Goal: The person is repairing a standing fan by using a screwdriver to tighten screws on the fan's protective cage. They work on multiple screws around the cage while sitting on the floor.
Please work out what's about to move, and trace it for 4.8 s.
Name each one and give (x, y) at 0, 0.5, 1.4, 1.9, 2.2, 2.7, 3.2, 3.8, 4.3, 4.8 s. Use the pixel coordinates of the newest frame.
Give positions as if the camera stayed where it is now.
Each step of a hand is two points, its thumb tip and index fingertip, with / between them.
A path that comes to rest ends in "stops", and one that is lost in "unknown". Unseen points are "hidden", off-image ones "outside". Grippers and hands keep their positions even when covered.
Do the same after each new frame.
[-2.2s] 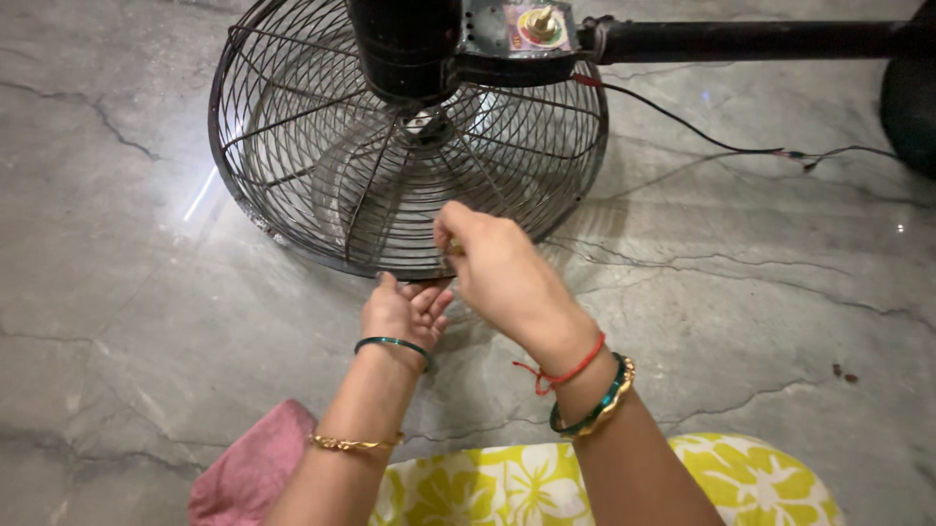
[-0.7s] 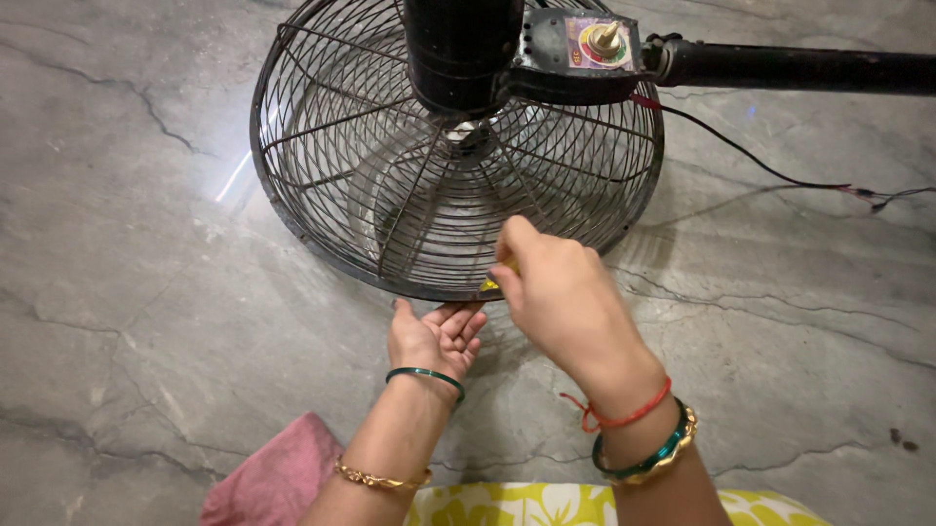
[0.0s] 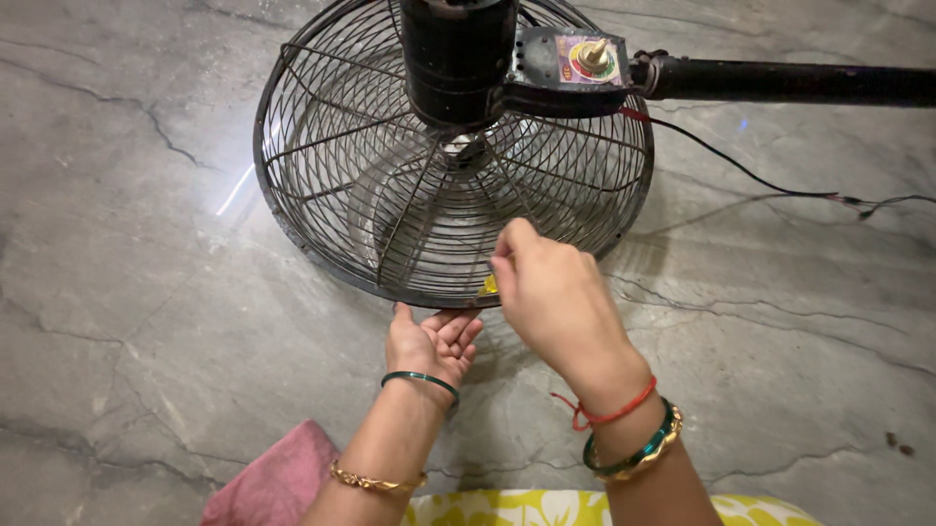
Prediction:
yellow-handled screwdriver: (491, 282) (489, 281) (495, 281) (496, 282) (502, 283) (498, 286) (507, 279) (500, 287) (514, 285) (518, 277)
small metal screw with nut: hidden hidden hidden hidden hidden (467, 309) (467, 309) (467, 309) (466, 327) (487, 303)
left hand: (401, 301)/(465, 303) (401, 304)/(465, 304) (400, 302)/(463, 304) (397, 301)/(462, 304) (400, 303)/(465, 305) (401, 303)/(465, 306) (400, 305)/(466, 307) (402, 304)/(470, 309) (411, 307)/(479, 323) (423, 289)/(478, 307)
right hand: (496, 256)/(506, 250) (492, 247)/(503, 244) (503, 246)/(522, 248) (501, 281)/(502, 263) (487, 293)/(496, 282) (514, 280)/(502, 277) (495, 276)/(510, 242) (504, 283)/(486, 272) (508, 297)/(501, 286) (495, 305)/(486, 293)

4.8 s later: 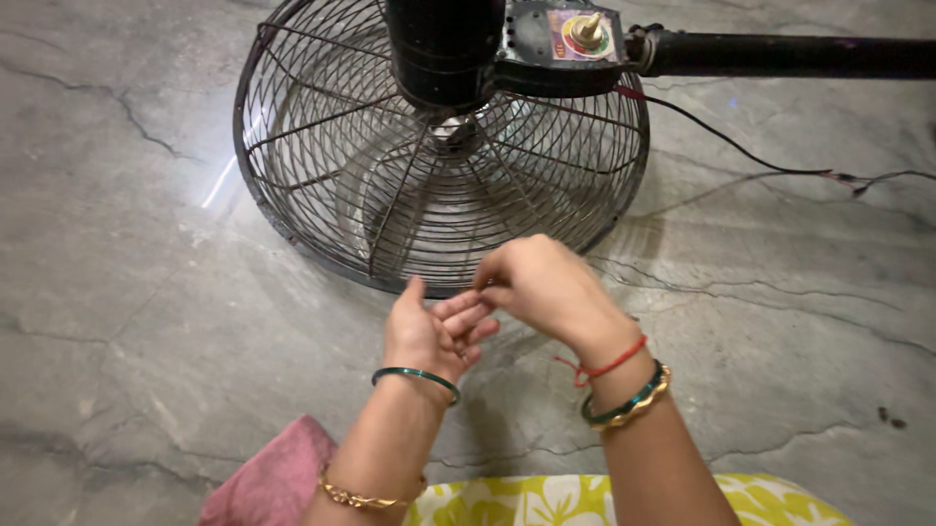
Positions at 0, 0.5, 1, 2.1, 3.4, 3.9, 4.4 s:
small metal screw with nut: (480, 294) hidden hidden (427, 252) (441, 253) (436, 255) (428, 250)
left hand: (415, 280)/(472, 297) (466, 295)/(461, 290) (464, 294)/(461, 293) (439, 256)/(443, 249) (450, 264)/(453, 254) (446, 261)/(449, 252) (433, 256)/(438, 248)
right hand: (489, 295)/(480, 283) (509, 261)/(510, 249) (502, 264)/(501, 250) (471, 258)/(465, 242) (474, 252)/(459, 241) (464, 251)/(463, 253) (454, 248)/(459, 245)

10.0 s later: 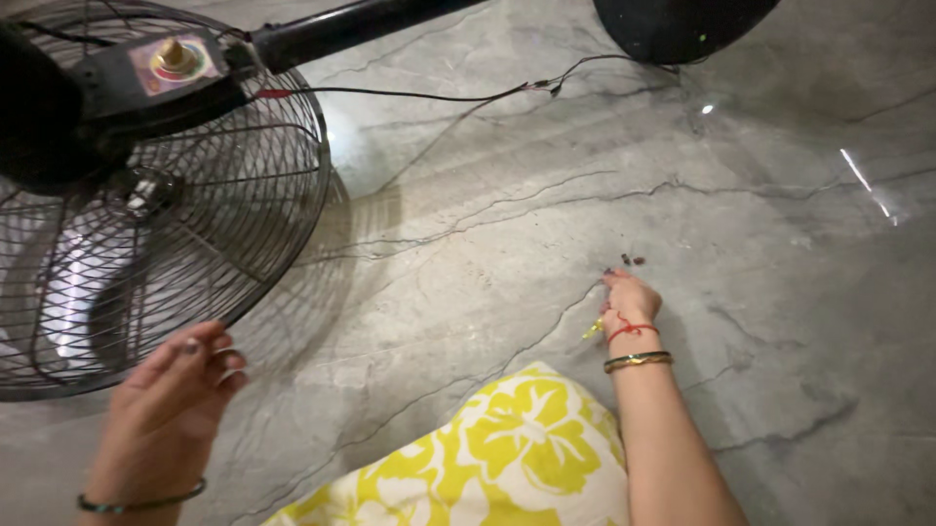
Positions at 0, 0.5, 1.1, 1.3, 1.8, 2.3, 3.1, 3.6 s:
yellow-handled screwdriver: (595, 327) (588, 316) (597, 271) (531, 234) (327, 320) (333, 310) (318, 327) (324, 327)
left hand: (189, 346)/(215, 327) (182, 346)/(206, 328) (153, 343)/(172, 326) (134, 342)/(153, 325) outside outside outside outside
right hand: (604, 273)/(607, 269) (615, 267)/(621, 259) (622, 245)/(625, 246) (552, 211)/(564, 202) (298, 246)/(296, 238) (328, 229)/(336, 245) (279, 238)/(300, 253) (279, 236)/(300, 249)

